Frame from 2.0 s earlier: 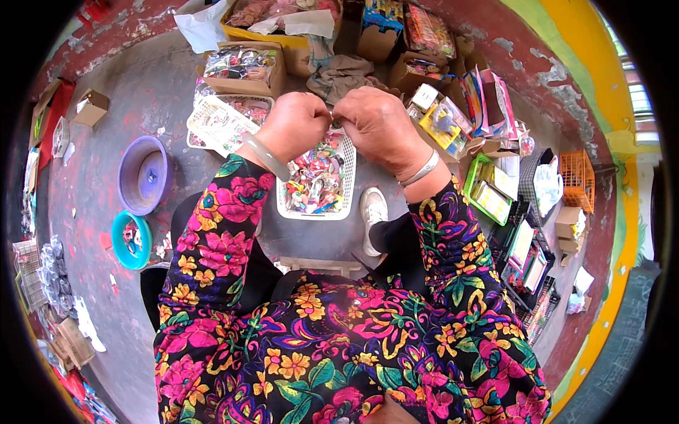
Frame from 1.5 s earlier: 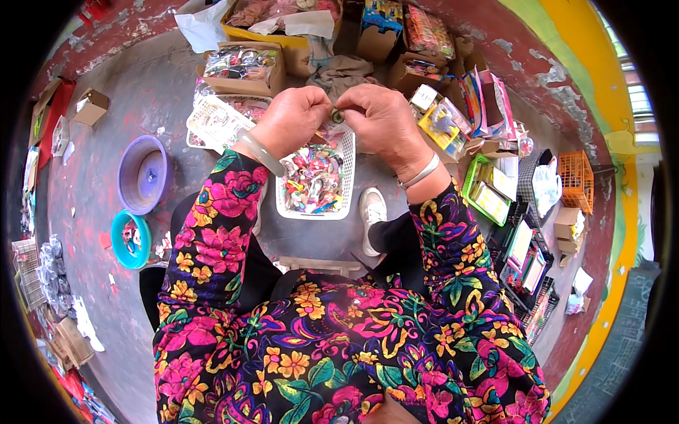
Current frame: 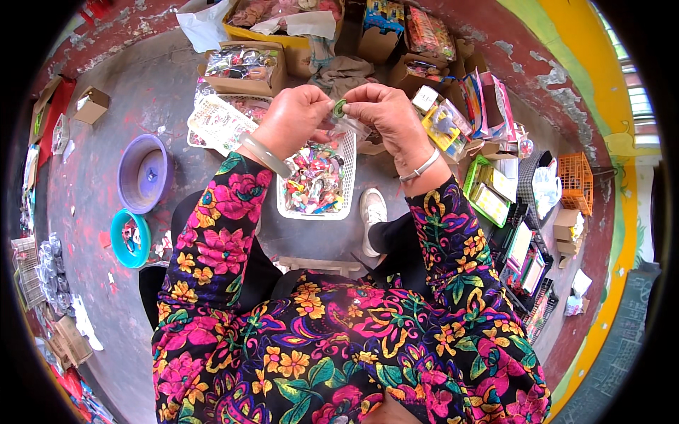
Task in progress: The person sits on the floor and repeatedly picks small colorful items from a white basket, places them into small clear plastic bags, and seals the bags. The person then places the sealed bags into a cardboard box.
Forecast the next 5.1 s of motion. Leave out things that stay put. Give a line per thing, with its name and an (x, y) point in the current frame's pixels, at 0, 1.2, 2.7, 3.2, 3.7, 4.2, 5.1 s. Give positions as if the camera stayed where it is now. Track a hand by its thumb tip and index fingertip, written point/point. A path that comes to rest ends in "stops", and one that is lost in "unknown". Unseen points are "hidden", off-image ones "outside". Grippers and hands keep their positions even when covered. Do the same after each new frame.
small clear plastic bag: (348, 123) (328, 117) (340, 112) (339, 111) (334, 98) (340, 104) (334, 92)
round green trinket: (339, 108) hidden (339, 115) (338, 116) (324, 102) (327, 94) (330, 81)
left hand: (331, 101)/(331, 109) (327, 93)/(327, 103) (342, 98)/(339, 98) (338, 98)/(335, 100) (321, 90)/(321, 91) (329, 95)/(328, 93) (335, 111)/(333, 109)
right hand: (348, 107)/(346, 103) (338, 119)/(335, 110) (350, 105)/(350, 105) (346, 107)/(347, 106) (364, 86)/(355, 91) (355, 102)/(351, 103) (352, 104)/(350, 105)

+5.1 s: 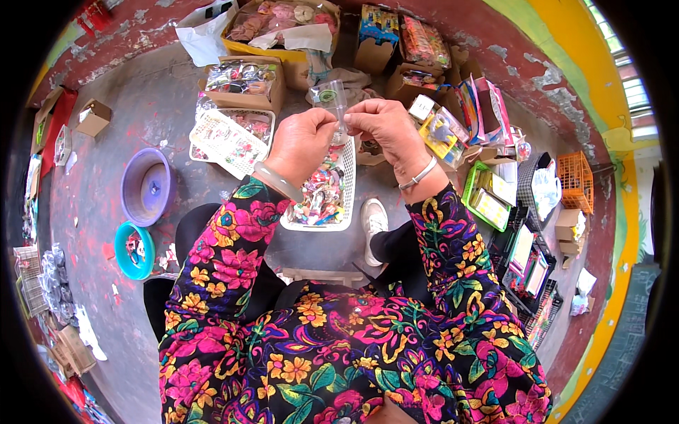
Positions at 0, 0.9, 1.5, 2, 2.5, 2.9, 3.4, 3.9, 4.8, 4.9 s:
small clear plastic bag: (331, 106) (335, 106) (324, 100) (320, 103) (335, 124) (327, 122) (317, 121) (307, 119) (316, 142) (312, 140)
round green trinket: (327, 95) (334, 102) hidden hidden hidden hidden hidden (306, 131) (314, 151) (310, 150)
left hand: (333, 124)/(331, 122) (332, 127)/(335, 132) (329, 117)/(332, 122) (331, 116)/(334, 120) (329, 120)/(325, 111) (328, 132)/(326, 126) (316, 134)/(312, 131) (297, 118)/(297, 117) (306, 125)/(306, 126) (305, 123)/(306, 125)
right hand: (349, 117)/(347, 118) (342, 130)/(342, 129) (340, 124)/(345, 124) (343, 118)/(349, 121) (341, 125)/(345, 123) (338, 130)/(341, 127) (331, 133)/(325, 128) (338, 143)/(335, 143) (331, 157)/(333, 156) (333, 143)/(334, 141)

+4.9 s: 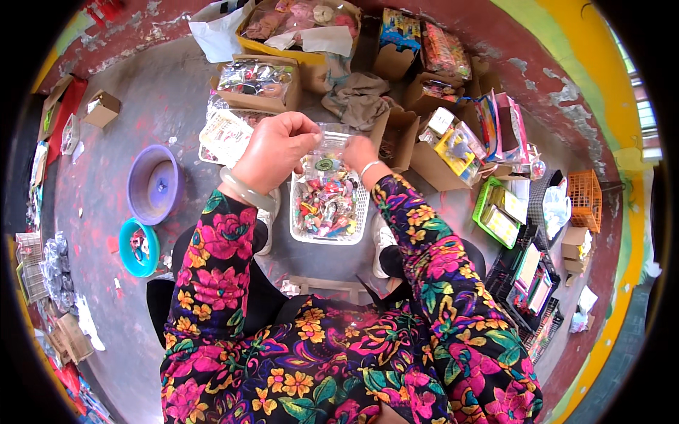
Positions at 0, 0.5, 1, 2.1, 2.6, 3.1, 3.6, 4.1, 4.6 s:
small clear plastic bag: (327, 154) (348, 152) (349, 152) (343, 158) (346, 161) (347, 149) (351, 149) (351, 152) (351, 156)
left hand: (320, 135)/(321, 137) (335, 152)/(336, 148) (339, 158)/(338, 152) (338, 148)/(342, 144) (340, 143)/(344, 142) (339, 135)/(343, 132) (349, 146)/(351, 138) (349, 144)/(349, 140) (346, 145)/(347, 143)
right hand: (347, 151)/(349, 149) (372, 139)/(362, 129) (372, 154)/(364, 151) (355, 157)/(353, 149) (359, 161)/(353, 151) (358, 145)/(358, 132) (362, 141)/(360, 137) stops

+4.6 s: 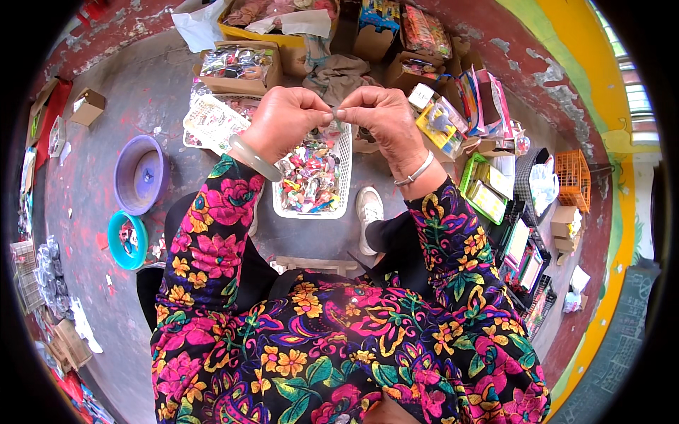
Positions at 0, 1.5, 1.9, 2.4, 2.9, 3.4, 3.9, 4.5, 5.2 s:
small clear plastic bag: (332, 126) (326, 127) (326, 117) (335, 124) (322, 102) (323, 111) (333, 103) (335, 94) (347, 85)
round green trinket: hidden (314, 139) (312, 125) (314, 120) (316, 115) (317, 127) (329, 120) (336, 107) (350, 100)
small teal clip: hidden hidden (338, 104) (338, 119) (332, 91) (329, 98) (338, 90) (338, 80) (351, 69)
left hand: (326, 117)/(327, 115) (328, 106)/(325, 113) (326, 103)/(328, 108) (327, 112)/(326, 114) (308, 82)/(319, 90) (315, 89)/(319, 94) (317, 84)/(324, 88) (314, 79)/(319, 90) (330, 97)/(335, 104)
right hand: (339, 115)/(341, 113) (339, 104)/(340, 107) (345, 98)/(344, 101) (339, 106)/(337, 107) (349, 91)/(344, 98) (346, 92)/(341, 99) (355, 84)/(349, 88) (349, 85)/(344, 92) (367, 75)/(354, 88)

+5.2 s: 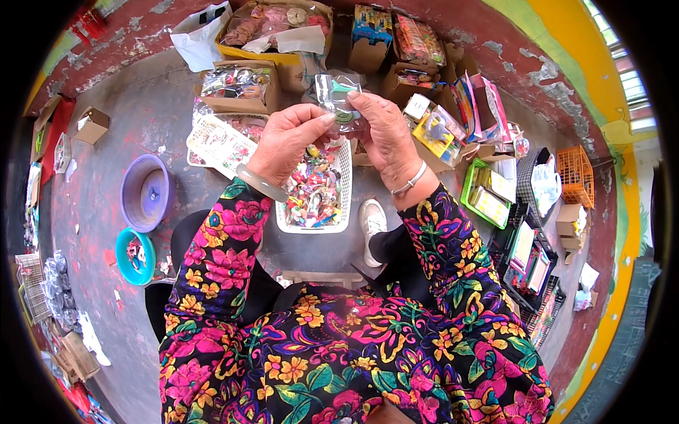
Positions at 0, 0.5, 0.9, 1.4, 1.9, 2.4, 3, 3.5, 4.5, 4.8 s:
small clear plastic bag: (339, 103) (340, 101) (339, 100) (336, 102) (334, 104) (335, 103) (336, 99) (270, 110) hidden hidden
small teal clip: (342, 87) (343, 85) (341, 83) (338, 85) (336, 88) (336, 86) (342, 94) (275, 110) hidden hidden
left hand: (323, 115)/(329, 122) (323, 119)/(330, 121) (319, 118)/(328, 120) (318, 119)/(328, 120) (318, 121)/(327, 124) (320, 119)/(327, 121) (322, 121)/(320, 128) (266, 126)/(271, 128) (225, 113)/(233, 113) (220, 109)/(221, 127)
right hand: (358, 92)/(346, 105) (357, 92)/(348, 104) (351, 98)/(342, 103) (355, 93)/(342, 105) (351, 95)/(340, 107) (350, 97)/(341, 108) (336, 126)/(336, 122) (336, 117)/(330, 114) (451, 159)/(441, 157) (472, 253)/(466, 252)

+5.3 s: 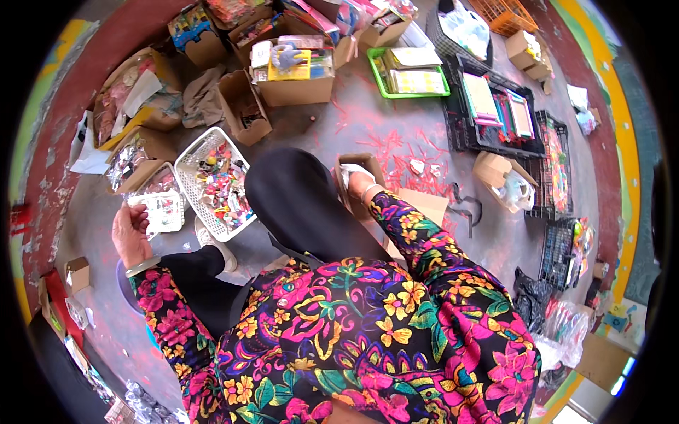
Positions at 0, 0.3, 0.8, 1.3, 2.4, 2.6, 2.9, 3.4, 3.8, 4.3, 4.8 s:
small clear plastic bag: hidden hidden hidden hidden (146, 181) (148, 183) (151, 182) (148, 177) (153, 180) (146, 186) (163, 166)
left hand: (123, 206)/(131, 210) (127, 209)/(136, 214) (139, 206)/(151, 213) (148, 198)/(161, 206) (141, 179)/(146, 175) (144, 181)/(149, 177) (149, 179)/(156, 178) (150, 177)/(155, 172) (161, 188)/(161, 187) (149, 186)/(151, 182) (164, 174)/(168, 163)
right hand: (347, 180)/(347, 179) (341, 179)/(346, 179) (351, 176)/(358, 170) (364, 183)/(365, 184) (149, 160)/(152, 163) (153, 162)/(154, 166) (155, 164)/(160, 168) (156, 160)/(160, 162) (155, 172)/(161, 175) (154, 171)/(158, 173) (168, 167)/(169, 164)

